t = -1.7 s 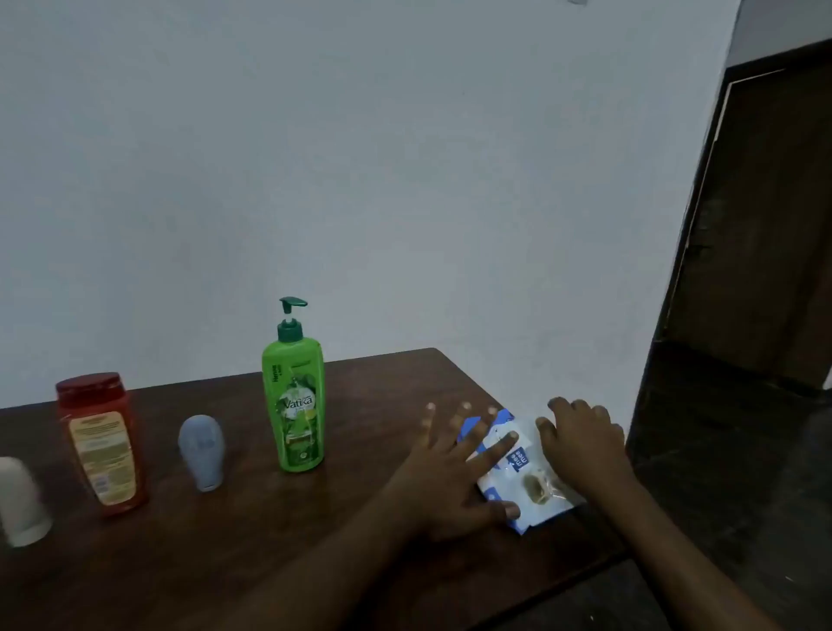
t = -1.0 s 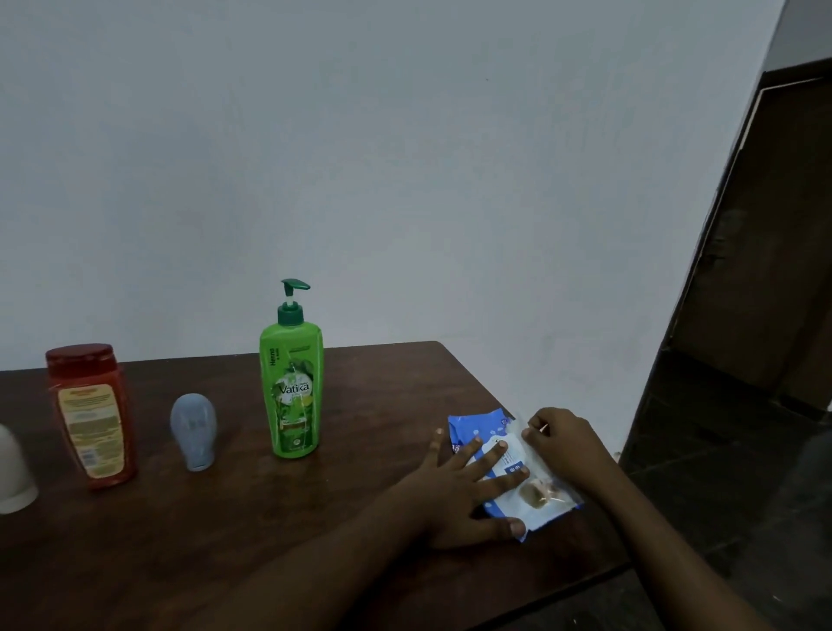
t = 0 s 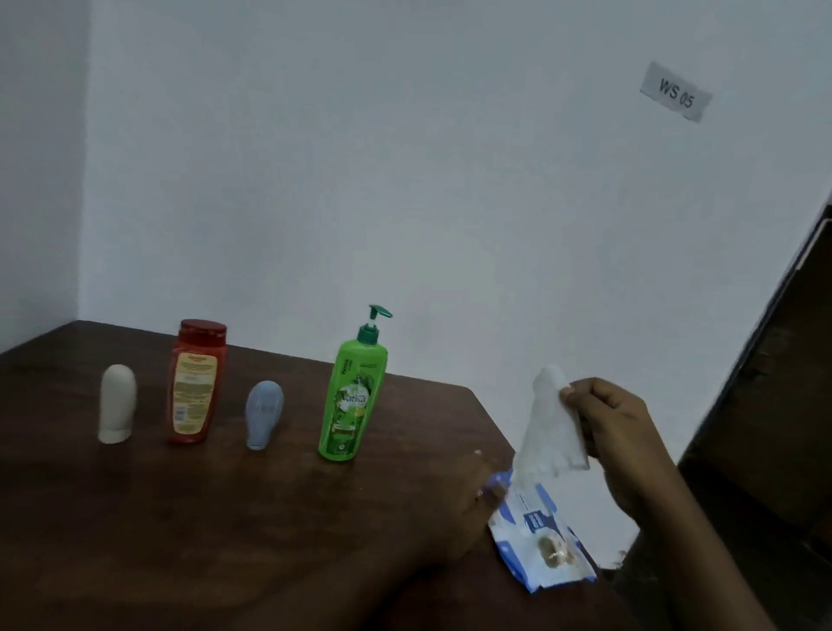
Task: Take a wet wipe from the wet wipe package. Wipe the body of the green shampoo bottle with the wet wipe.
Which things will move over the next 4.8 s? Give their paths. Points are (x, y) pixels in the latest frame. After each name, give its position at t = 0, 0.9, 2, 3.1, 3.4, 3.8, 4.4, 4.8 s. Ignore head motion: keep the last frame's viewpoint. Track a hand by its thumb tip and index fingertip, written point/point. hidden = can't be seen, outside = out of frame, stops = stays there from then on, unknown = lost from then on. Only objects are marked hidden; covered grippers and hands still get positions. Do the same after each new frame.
white wet wipe: (551, 432) (348, 424) (348, 443) (425, 400) (417, 390) (389, 378) (309, 378) (312, 390)
green shampoo pump bottle: (352, 393) (352, 393) (352, 393) (357, 395) (345, 405) (320, 417) (304, 420) (305, 419)
left hand: (503, 475)/(493, 468) (337, 404)/(340, 392) (326, 405)/(332, 390) (392, 326)/(383, 308) (377, 336)/(376, 338) (342, 330)/(339, 339) (325, 318)/(323, 335) (312, 319)/(310, 341)
right hand: (567, 391)/(564, 409) (383, 405)/(373, 407) (390, 399)/(366, 402) (435, 388)/(425, 398) (429, 374)/(424, 377) (399, 366)/(391, 367) (318, 398)/(312, 361) (321, 394)/(320, 361)

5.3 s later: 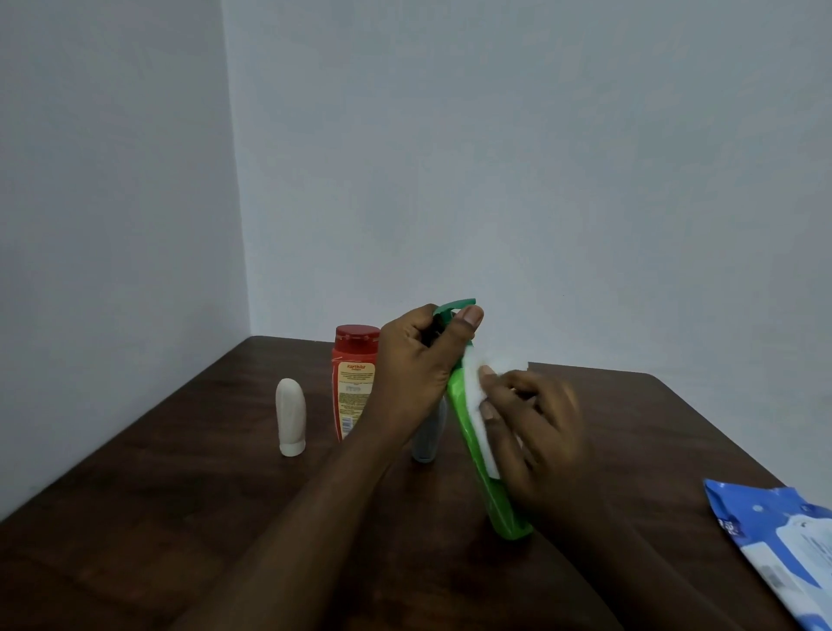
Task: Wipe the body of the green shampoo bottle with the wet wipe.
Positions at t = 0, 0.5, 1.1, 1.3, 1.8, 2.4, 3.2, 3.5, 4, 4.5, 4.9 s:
white wet wipe: (482, 403) (494, 408) (506, 403) (516, 410) (510, 430) (500, 422) (496, 424) (464, 421) (493, 436) (504, 437) (478, 440)
green shampoo pump bottle: (474, 433) (482, 435) (493, 436) (497, 437) (489, 433) (498, 439) (488, 425) (483, 396) (482, 420) stops
left hand: (467, 310)/(460, 339) (468, 310)/(458, 342) (472, 318)/(474, 338) (469, 319)/(477, 329) (461, 315)/(477, 324) (476, 317)/(497, 324) (473, 322)/(486, 328) (472, 320)/(481, 330) (465, 320)/(472, 332) (463, 325)/(468, 329) (472, 332)/(473, 322)
right hand: (494, 409)/(487, 370) (508, 401)/(502, 363) (523, 394)/(509, 358) (530, 388)/(513, 387) (520, 392)/(512, 407) (519, 386)/(503, 381) (505, 399)/(500, 367) (470, 439)/(463, 415) (501, 413)/(493, 386) (512, 409)/(500, 393) (488, 418)/(479, 396)

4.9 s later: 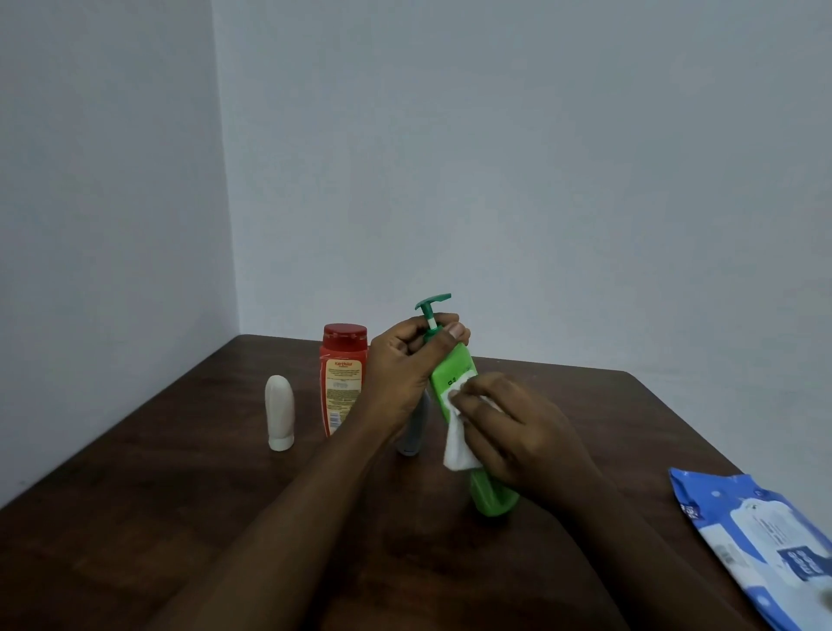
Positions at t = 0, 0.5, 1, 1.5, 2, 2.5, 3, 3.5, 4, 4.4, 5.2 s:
white wet wipe: (458, 432) (505, 482) (517, 488) (464, 451) (504, 523) (499, 528) (490, 476) (514, 539) (510, 489) (512, 440) (548, 497)
green shampoo pump bottle: (464, 418) (493, 453) (490, 457) (490, 457) (496, 450) (494, 451) (500, 446) (513, 456) (516, 448) (517, 465) (519, 467)
left hand: (453, 331)/(454, 322) (476, 348)/(481, 346) (470, 350)/(474, 348) (473, 347)/(479, 350) (481, 346)/(485, 345) (477, 348)/(479, 346) (488, 347)/(492, 346) (487, 352)/(492, 353) (495, 355)/(502, 358) (478, 344)/(495, 360) (481, 342)/(496, 363)
right hand: (467, 412)/(459, 391) (507, 485)/(491, 448) (523, 487)/(509, 448) (474, 464)/(458, 413) (514, 524)/(497, 484) (501, 538)/(490, 499) (501, 477)/(485, 438) (526, 548)/(505, 504) (520, 493)/(506, 459) (527, 415)/(511, 393) (557, 468)/(539, 443)

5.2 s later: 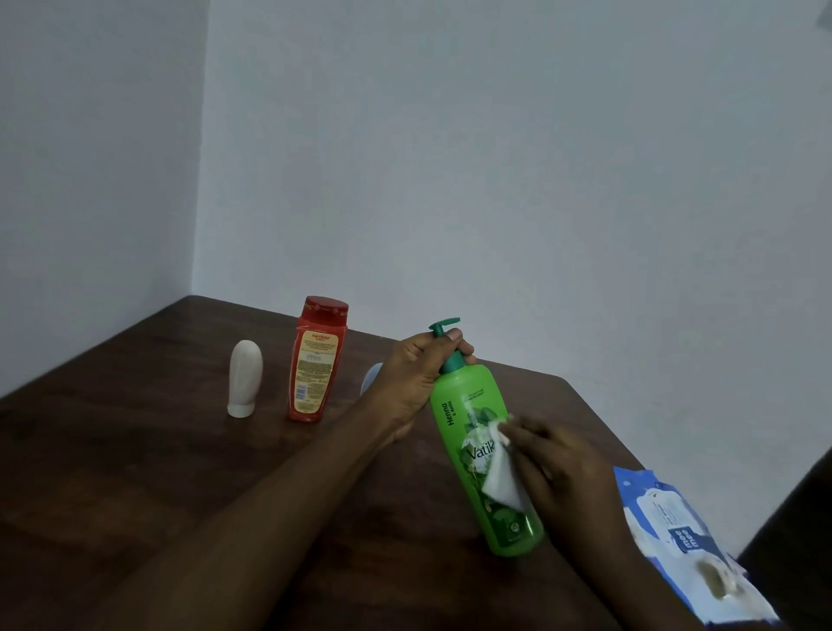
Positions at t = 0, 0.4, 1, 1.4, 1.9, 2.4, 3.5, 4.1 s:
white wet wipe: (504, 475) (498, 451) (538, 552) (531, 546) (512, 493) (439, 403) (509, 429) (531, 486)
green shampoo pump bottle: (482, 448) (481, 448) (483, 450) (480, 451) (483, 449) (475, 405) (502, 460) (503, 459)
right hand: (516, 450)/(500, 428) (509, 426)/(495, 408) (550, 522)/(529, 505) (545, 521)/(522, 500) (521, 462)/(505, 444) (439, 448)/(430, 422) (517, 398)/(507, 400) (539, 446)/(535, 465)

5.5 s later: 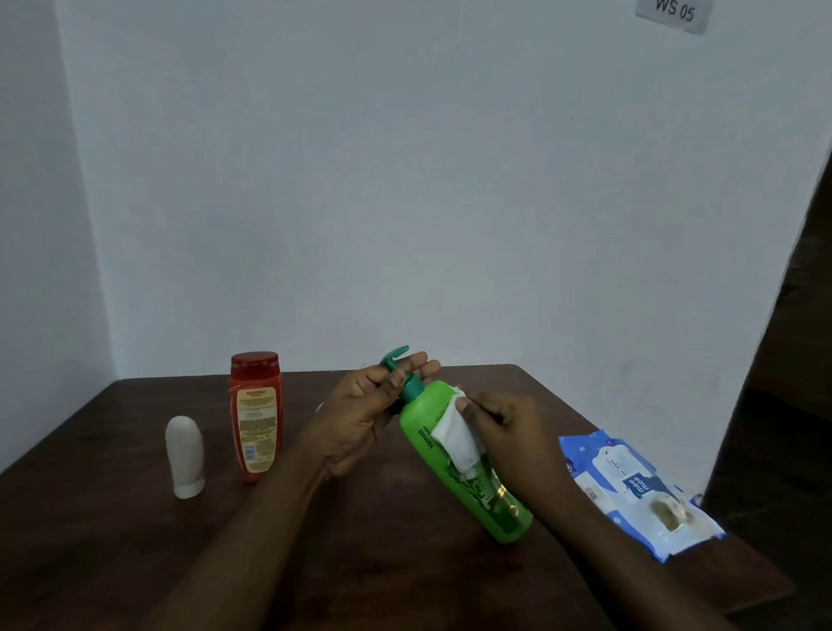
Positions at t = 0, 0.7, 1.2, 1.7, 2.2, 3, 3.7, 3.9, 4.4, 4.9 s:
white wet wipe: (458, 436) (473, 470) (448, 440) (447, 456) (476, 489) (517, 531) (448, 422) (431, 430) (421, 433) (415, 441)
green shampoo pump bottle: (460, 451) (464, 430) (451, 433) (430, 439) (432, 435) (443, 457) (449, 453) (440, 454) (435, 456) (429, 449)
left hand: (402, 374)/(425, 364) (428, 398)/(438, 371) (434, 384)/(433, 369) (397, 362)/(400, 367) (396, 357)/(400, 370) (406, 352)/(398, 382) (403, 369)/(420, 357) (406, 371)/(420, 359) (398, 371)/(412, 360) (408, 374)/(420, 357)
right hand: (465, 397)/(463, 418) (478, 446)/(474, 415) (463, 414)/(457, 389) (452, 425)/(442, 416) (476, 456)/(466, 455) (507, 496)/(495, 501) (456, 392)/(441, 389) (443, 423)/(437, 385) (436, 419)/(423, 386) (424, 431)/(413, 399)

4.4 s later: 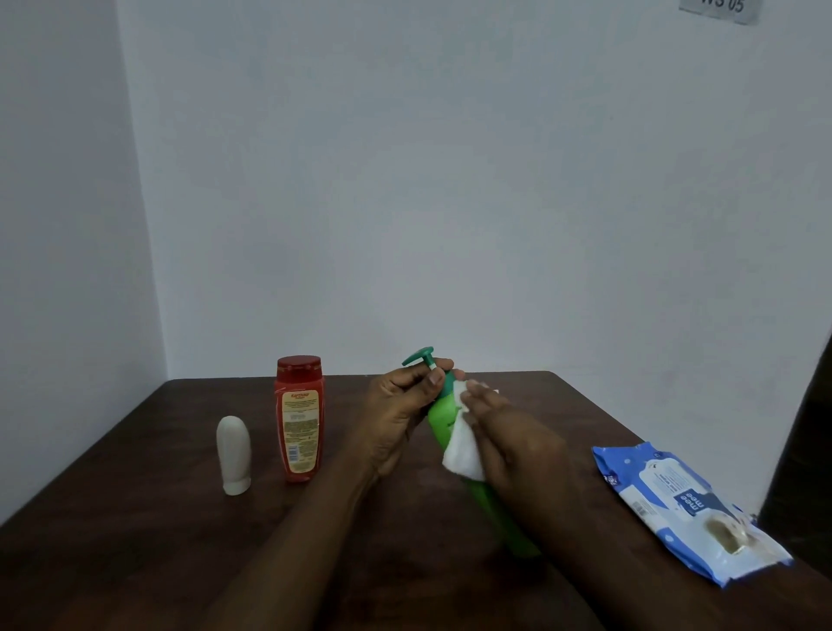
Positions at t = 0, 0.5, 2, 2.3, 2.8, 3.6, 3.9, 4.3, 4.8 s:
white wet wipe: (463, 438) (458, 446) (455, 454) (485, 495) (476, 488) (527, 555) (476, 495) (447, 443) (535, 547)
green shampoo pump bottle: (477, 462) (472, 455) (468, 419) (476, 440) (478, 440) (481, 455) (474, 441) (452, 414) (497, 457)
left hand: (439, 376)/(453, 365) (450, 379)/(461, 362) (455, 383)/(454, 369) (449, 377)/(447, 370) (457, 371)/(450, 370) (437, 370)/(438, 372) (443, 370)/(443, 371) (450, 374)/(450, 374) (453, 380)/(457, 378)
right hand: (478, 425)/(464, 392) (466, 437)/(456, 405) (467, 438)/(461, 411) (500, 483)/(492, 456) (490, 473)/(493, 449) (531, 543)/(537, 510) (487, 474)/(492, 445) (454, 423)/(463, 397) (541, 534)/(545, 505)

